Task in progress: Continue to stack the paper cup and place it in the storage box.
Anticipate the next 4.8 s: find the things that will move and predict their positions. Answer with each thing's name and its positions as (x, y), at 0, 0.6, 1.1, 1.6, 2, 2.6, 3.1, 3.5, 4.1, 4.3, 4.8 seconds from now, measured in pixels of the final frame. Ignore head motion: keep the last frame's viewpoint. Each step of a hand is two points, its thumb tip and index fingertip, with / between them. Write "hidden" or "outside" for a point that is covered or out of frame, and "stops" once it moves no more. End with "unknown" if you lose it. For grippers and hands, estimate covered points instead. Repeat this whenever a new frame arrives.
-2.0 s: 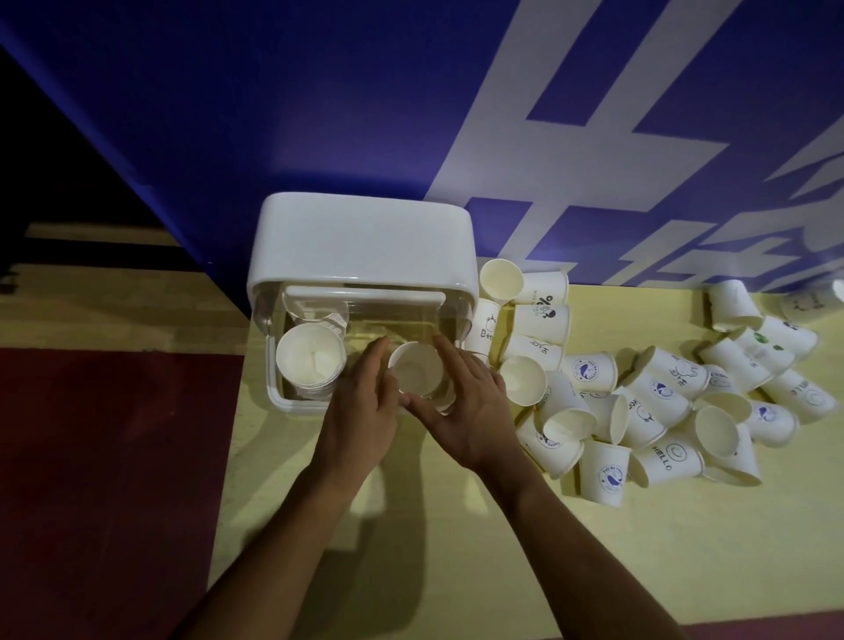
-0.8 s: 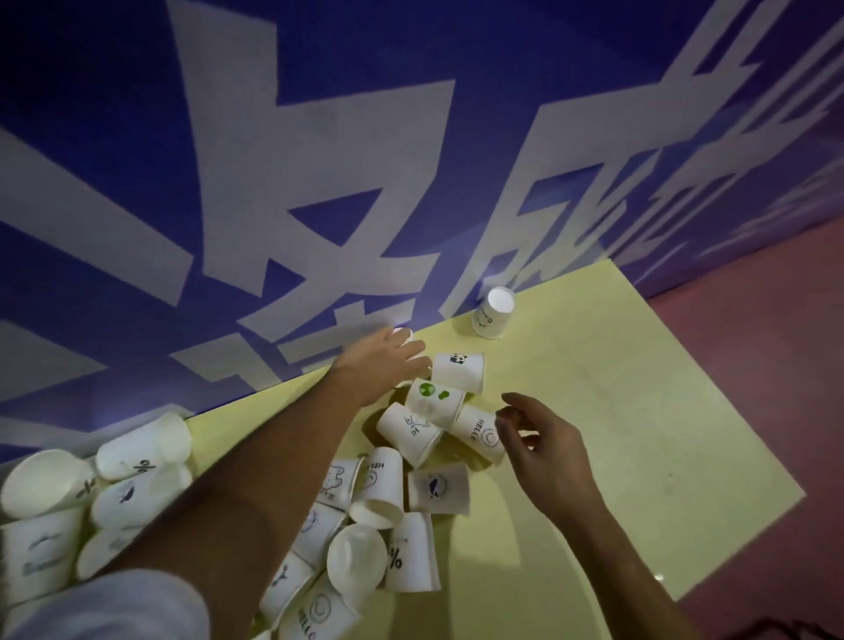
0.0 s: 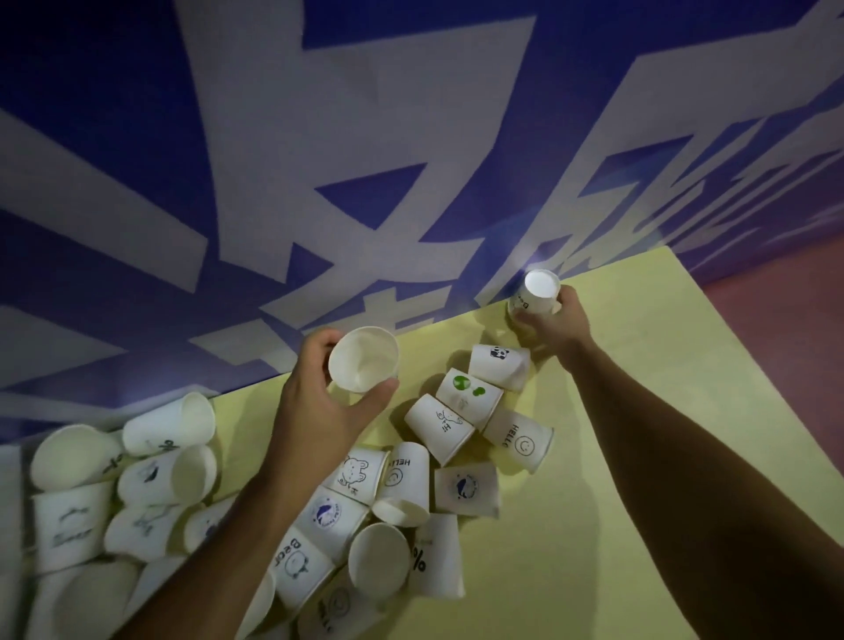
white paper cup: (364, 359) (0, 588) outside outside outside hidden hidden hidden hidden hidden hidden
white paper cup with dark lettering: (534, 296) (275, 483) outside outside outside outside outside outside stops
white paper cup: (153, 625) (153, 625) (153, 625) (153, 625) (153, 625) (153, 625) (153, 625) (153, 625) (166, 606) outside (285, 489)
left hand: (397, 385)/(349, 342) outside/(3, 535) outside outside outside outside outside outside outside/(197, 627) outside/(211, 620) (277, 501)/(278, 423)
right hand: (508, 307)/(543, 293) (239, 539)/(311, 453) outside outside outside outside outside outside (358, 632)/(365, 588) (450, 562)/(460, 525) (512, 395)/(534, 346)

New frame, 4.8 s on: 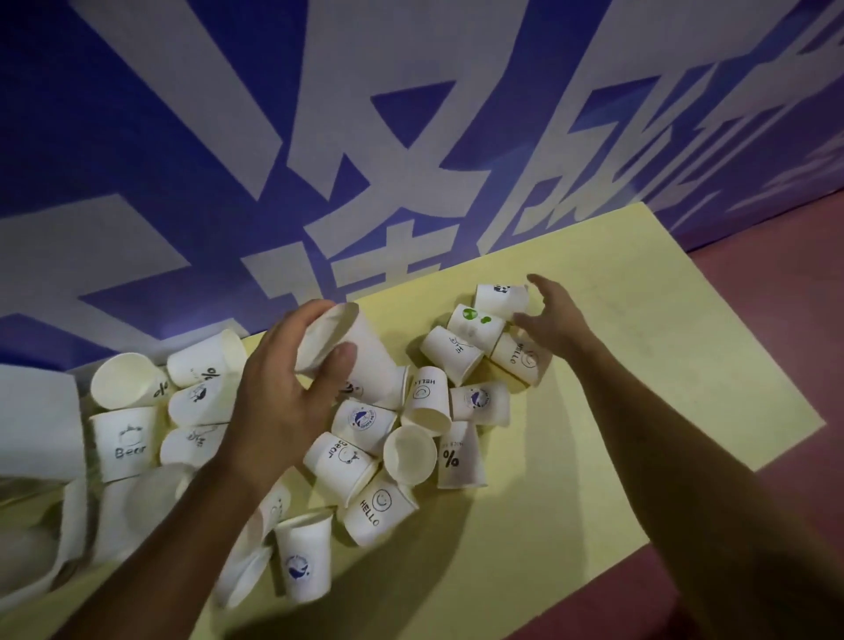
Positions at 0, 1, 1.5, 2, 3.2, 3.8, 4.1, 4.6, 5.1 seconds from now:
white paper cup: (347, 351) (50, 462) outside outside outside outside outside outside hidden
paper cup with panda print: (501, 301) (306, 363) outside outside hidden hidden hidden hidden hidden
left hand: (348, 347)/(333, 307) (99, 485)/(55, 413) outside outside outside outside outside (170, 559)/(154, 477) (452, 364)/(464, 318)
right hand: (514, 321)/(532, 280) (272, 395)/(314, 314) outside outside outside/(12, 533) outside outside/(10, 528) (267, 515)/(284, 459) (551, 398)/(560, 361)

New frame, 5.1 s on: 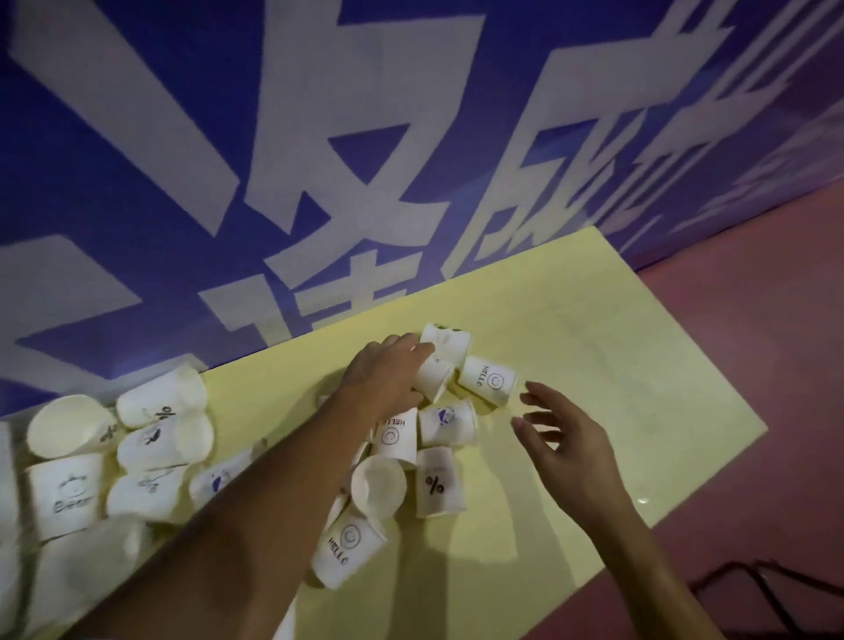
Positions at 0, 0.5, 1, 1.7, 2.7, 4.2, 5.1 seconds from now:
paper cup with bear drawing: (434, 376) (429, 371) (301, 372) outside outside outside outside
paper cup with green print: (446, 343) (446, 343) (449, 323) outside outside hidden hidden
left hand: (421, 390)/(431, 344) (420, 382)/(432, 348) (327, 398)/(285, 340) outside outside outside outside/(70, 579)
right hand: (516, 421)/(523, 384) (488, 365)/(507, 334) (452, 349)/(474, 315) outside/(1, 505) outside outside (162, 608)/(191, 541)

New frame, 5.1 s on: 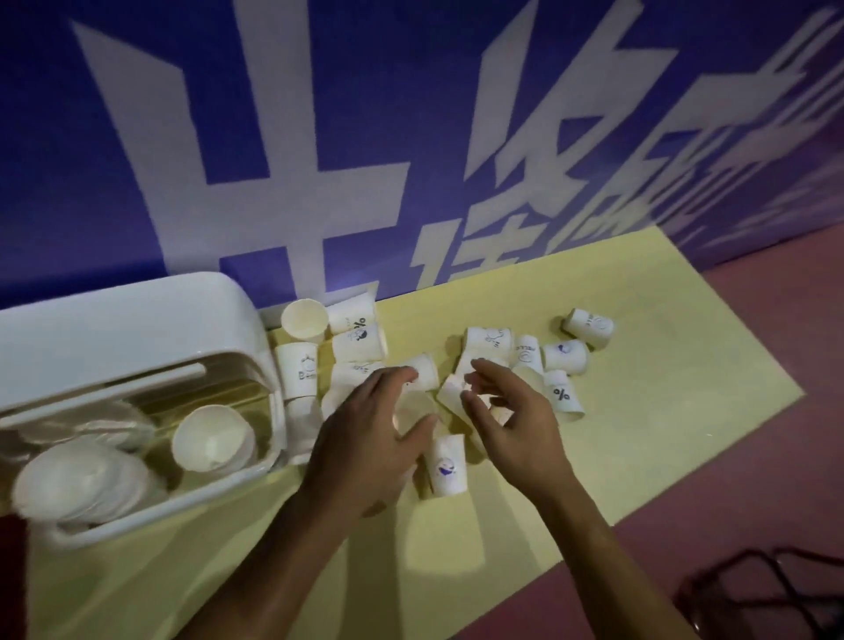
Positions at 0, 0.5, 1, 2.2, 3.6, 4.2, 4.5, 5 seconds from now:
HELLO smiley paper cup: (589, 327) (589, 327) (596, 335) (331, 407) (132, 462) (203, 426) (209, 434) (212, 434)
paper cup with blue logo: (566, 355) (566, 355) (566, 355) (437, 376) (224, 430) hidden hidden hidden
left hand: (434, 412)/(417, 368) (611, 340)/(608, 307) (602, 331)/(610, 313) (366, 440)/(317, 371) (170, 487)/(95, 431) (230, 448)/(178, 407) (239, 453)/(186, 414) (238, 476)/(173, 430)
right hand: (467, 394)/(473, 363) (671, 375)/(673, 356) (669, 368)/(664, 354) (428, 396)/(441, 336) (251, 439)/(254, 401) (300, 440)/(303, 406) (277, 442)/(280, 402) (227, 470)/(246, 405)

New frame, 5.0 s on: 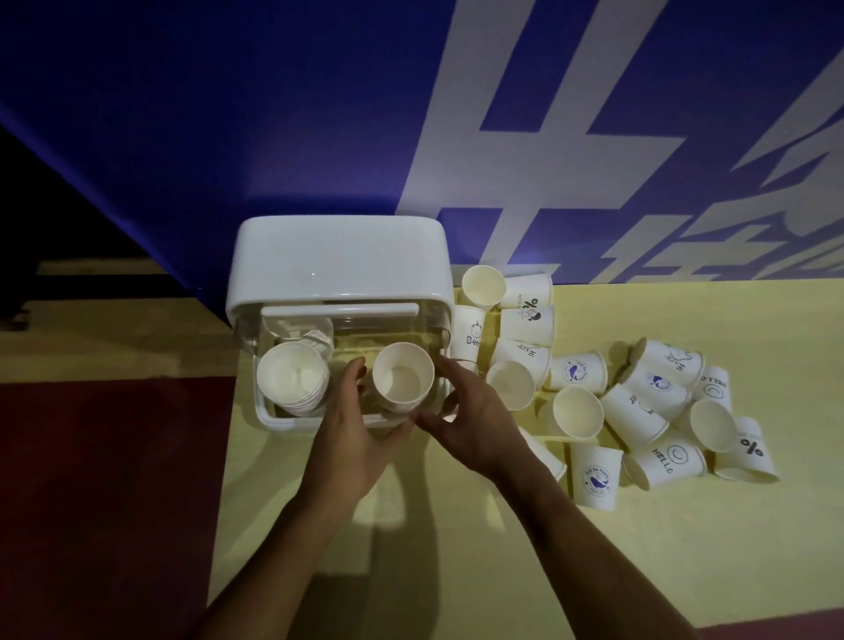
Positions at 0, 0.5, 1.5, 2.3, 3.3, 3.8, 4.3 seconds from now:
HELLO smiley paper cup: (402, 373) (397, 360) (398, 323) stops
white paper cup: (509, 385) (509, 385) (509, 385) (579, 370) (395, 388) (401, 369) (405, 383)
white paper cup: (712, 425) (712, 425) (712, 425) (701, 424) (545, 371) (499, 384) (480, 385)
left hand: (419, 420)/(369, 359) (394, 398)/(374, 359) (484, 421)/(473, 371) (612, 395)/(586, 337) (429, 408)/(396, 352) (418, 396)/(392, 343) (422, 404)/(390, 362)
right hand: (409, 411)/(429, 355) (394, 390)/(415, 343) (526, 407)/(536, 373) (724, 470)/(734, 408) (537, 403)/(555, 341) (486, 413)/(507, 354) (467, 410)/(486, 355)

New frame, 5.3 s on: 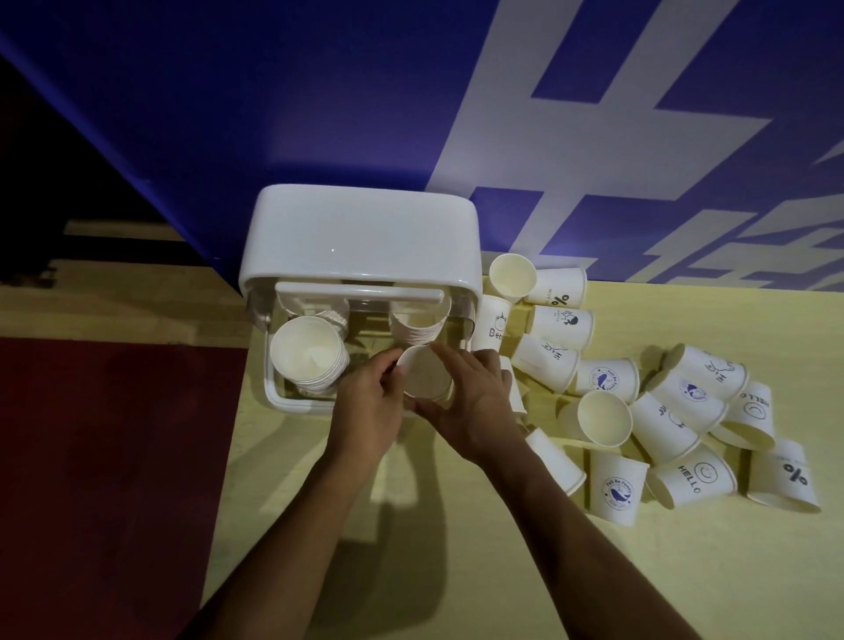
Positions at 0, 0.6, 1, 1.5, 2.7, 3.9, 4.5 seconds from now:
white paper cup: (601, 418) (601, 418) (601, 418) (649, 403) (399, 408) (424, 369) (419, 374)
paper cup with percent sign: (785, 476) (785, 476) (785, 476) (788, 474) (499, 390) hidden hidden
left hand: (400, 364)/(410, 347) (410, 377)/(405, 345) (644, 460)/(622, 375) (674, 429)/(651, 368) (426, 442)/(396, 369) (455, 402)/(410, 335) (441, 394)/(406, 343)
right hand: (403, 399)/(432, 342) (447, 405)/(478, 360) (743, 480)/(762, 449) (783, 480)/(808, 502) (467, 411)/(519, 351) (428, 405)/(449, 344) (422, 400)/(439, 351)

